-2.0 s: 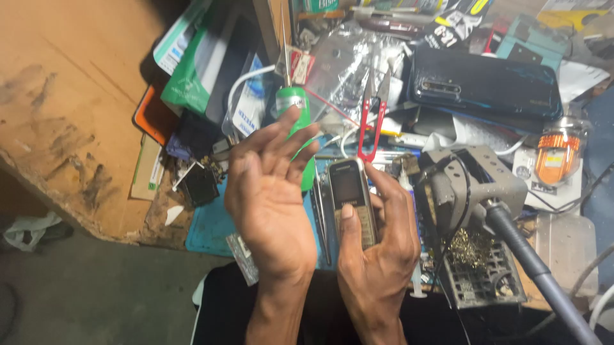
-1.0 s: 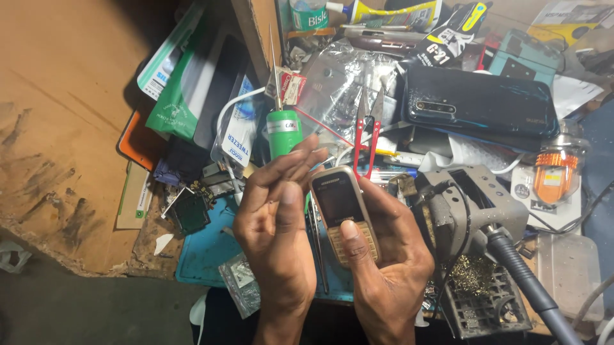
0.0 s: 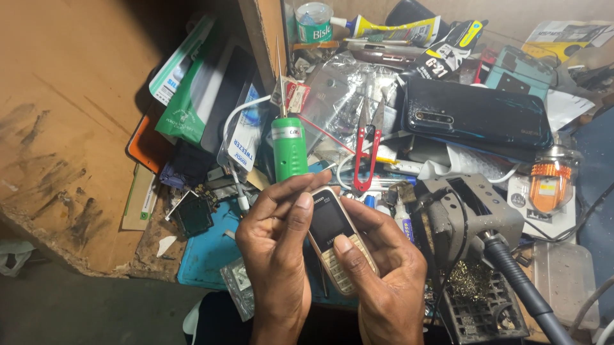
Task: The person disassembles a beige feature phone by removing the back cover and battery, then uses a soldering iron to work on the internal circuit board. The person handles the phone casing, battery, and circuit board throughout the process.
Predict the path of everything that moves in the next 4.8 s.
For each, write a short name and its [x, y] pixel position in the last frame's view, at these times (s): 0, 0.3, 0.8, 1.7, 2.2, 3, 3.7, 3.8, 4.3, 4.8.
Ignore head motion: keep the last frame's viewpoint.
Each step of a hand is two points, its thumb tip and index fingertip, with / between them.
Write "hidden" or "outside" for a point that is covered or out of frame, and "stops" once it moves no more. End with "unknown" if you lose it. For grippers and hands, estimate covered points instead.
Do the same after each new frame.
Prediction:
beige feature phone: [340, 238] [336, 234] [334, 237] [340, 241] [343, 235] [334, 243] [328, 235] [328, 233] [313, 236] [309, 239]
left hand: [307, 195]/[312, 178] [298, 195]/[306, 175] [197, 202]/[207, 142] [275, 206]/[315, 161] [178, 214]/[229, 145] [320, 198]/[325, 175] [312, 202]/[301, 174] [332, 214]/[316, 181] [314, 217]/[304, 169] [313, 219]/[299, 173]
right hand: [338, 240]/[344, 203] [337, 241]/[341, 203] [337, 241]/[342, 205] [343, 238]/[348, 201] [343, 238]/[352, 199] [340, 240]/[341, 204] [324, 249]/[333, 214] [324, 249]/[333, 213] [326, 255]/[320, 222] [327, 253]/[317, 221]

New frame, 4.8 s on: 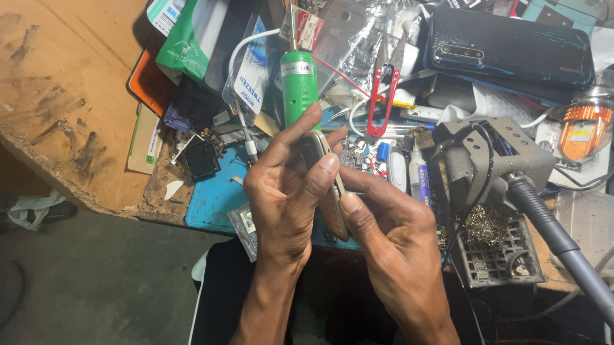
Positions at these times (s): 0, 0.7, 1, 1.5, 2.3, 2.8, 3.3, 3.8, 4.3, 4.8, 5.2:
beige feature phone: [327, 186] [328, 184] [333, 184] [340, 183] [335, 189] [337, 187] [337, 184] [335, 184] [335, 189] [346, 187] [352, 188]
left hand: [333, 161]/[318, 116] [279, 137]/[298, 106] [210, 149]/[238, 102] [286, 147]/[301, 119] [330, 155]/[318, 123] [338, 157]/[320, 117] [338, 167]/[319, 118] [334, 164]/[318, 118] [332, 167]/[318, 123] [351, 171]/[334, 134] [356, 173]/[338, 140]
right hand: [346, 201]/[335, 170] [337, 208]/[328, 175] [341, 201]/[332, 171] [344, 203]/[338, 173] [341, 209]/[334, 175] [343, 204]/[336, 172] [343, 199]/[336, 167] [348, 198]/[336, 171] [343, 200]/[334, 171] [353, 189]/[352, 159] [361, 186]/[356, 160]

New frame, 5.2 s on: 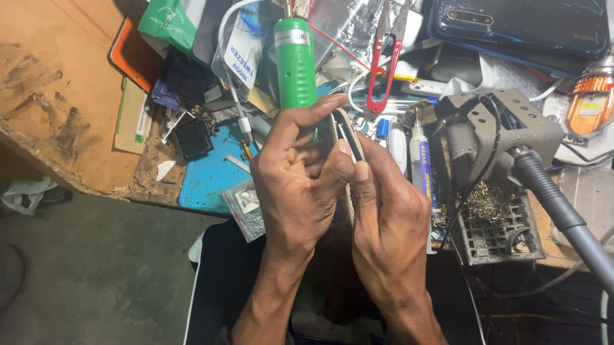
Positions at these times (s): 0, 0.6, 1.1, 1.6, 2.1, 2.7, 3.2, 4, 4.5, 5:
beige feature phone: [349, 165] [353, 169] [354, 170] [354, 169] [355, 170] [348, 174] [319, 173] [339, 167] [348, 142] [341, 147]
left hand: [354, 146]/[335, 113] [360, 150]/[338, 112] [354, 152]/[340, 117] [359, 151]/[339, 115] [378, 149]/[345, 113] [289, 116]/[331, 83] [282, 110]/[323, 68] [330, 120]/[361, 92] [348, 126]/[338, 85] [343, 130]/[331, 90]
right hand: [359, 162]/[354, 136] [363, 162]/[352, 138] [366, 162]/[355, 140] [367, 161]/[361, 142] [374, 166]/[367, 146] [377, 169]/[369, 143] [342, 180]/[332, 166] [320, 188]/[342, 134] [341, 171]/[364, 112] [326, 179]/[349, 111]

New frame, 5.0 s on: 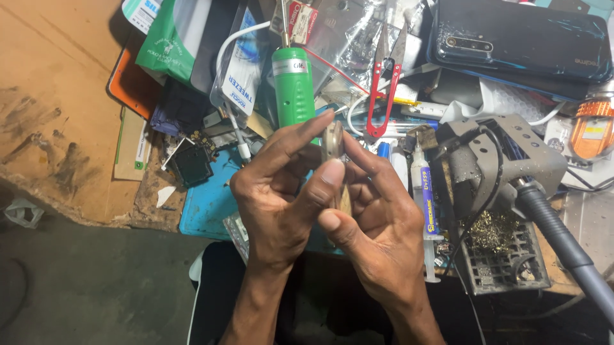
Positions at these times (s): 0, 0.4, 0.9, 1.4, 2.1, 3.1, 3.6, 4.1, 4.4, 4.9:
beige feature phone: [337, 180] [331, 191] [346, 186] [362, 178] [354, 177] [352, 182] [353, 185] [326, 206] [331, 207] [332, 204]
left hand: [337, 167]/[325, 125] [334, 179]/[322, 132] [349, 221]/[339, 139] [389, 253]/[360, 154] [352, 211]/[348, 163] [348, 206]/[347, 169] [311, 201]/[331, 152] [311, 143]/[316, 117] [315, 154]/[317, 113] [119, 164]/[173, 73]
right hand: [322, 214]/[345, 140] [329, 218]/[344, 148] [345, 216]/[360, 143] [372, 191]/[397, 123] [364, 191]/[379, 125] [370, 191]/[376, 134] [382, 195]/[380, 132] [341, 212]/[343, 150] [344, 211]/[344, 152] [351, 213]/[351, 150]

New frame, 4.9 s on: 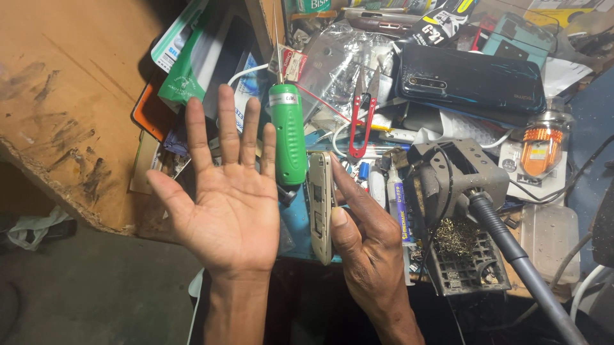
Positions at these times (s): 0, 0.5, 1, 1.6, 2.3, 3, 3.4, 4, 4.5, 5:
beige feature phone: [320, 207] [325, 208] [305, 213] [301, 183] [294, 189] [316, 219] [319, 224] [320, 222] [322, 215] [350, 219]
left hand: [144, 173]/[193, 100] [326, 169]/[339, 130] [299, 167]/[302, 145] [282, 141]/[276, 123] [275, 147]/[272, 130] [299, 167]/[306, 160] [248, 171]/[263, 156] [327, 174]/[327, 158] [218, 168]/[238, 137] [341, 182]/[343, 161]
right hand: [335, 212]/[337, 163] [336, 213]/[337, 167] [302, 214]/[306, 172] [320, 103]/[316, 72] [299, 156]/[296, 132] [317, 203]/[302, 187] [317, 209]/[309, 182] [316, 218]/[326, 166] [319, 216]/[332, 162] [349, 199]/[357, 159]

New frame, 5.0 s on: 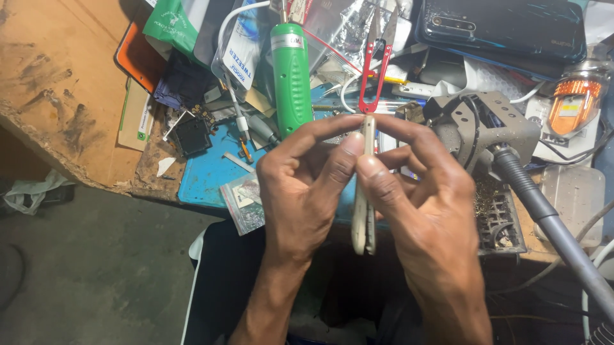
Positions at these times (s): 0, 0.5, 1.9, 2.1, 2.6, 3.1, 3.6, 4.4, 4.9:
beige feature phone: [364, 186] [341, 187] [326, 191] [327, 191] [335, 185] [346, 163] stops
left hand: [354, 144]/[357, 121] [342, 142]/[342, 125] [339, 146]/[334, 128] [344, 152]/[337, 128] [350, 170]/[351, 125] [359, 185]/[360, 129] [349, 176]/[358, 142] [336, 158]/[346, 140] [343, 162]/[350, 141]
right hand: [364, 163]/[373, 120] [344, 165]/[347, 126] [336, 181]/[339, 129] [336, 183]/[341, 128] [348, 180]/[359, 126] [360, 167]/[373, 114] [357, 163]/[372, 119] [351, 159]/[360, 111] [358, 150]/[361, 116]

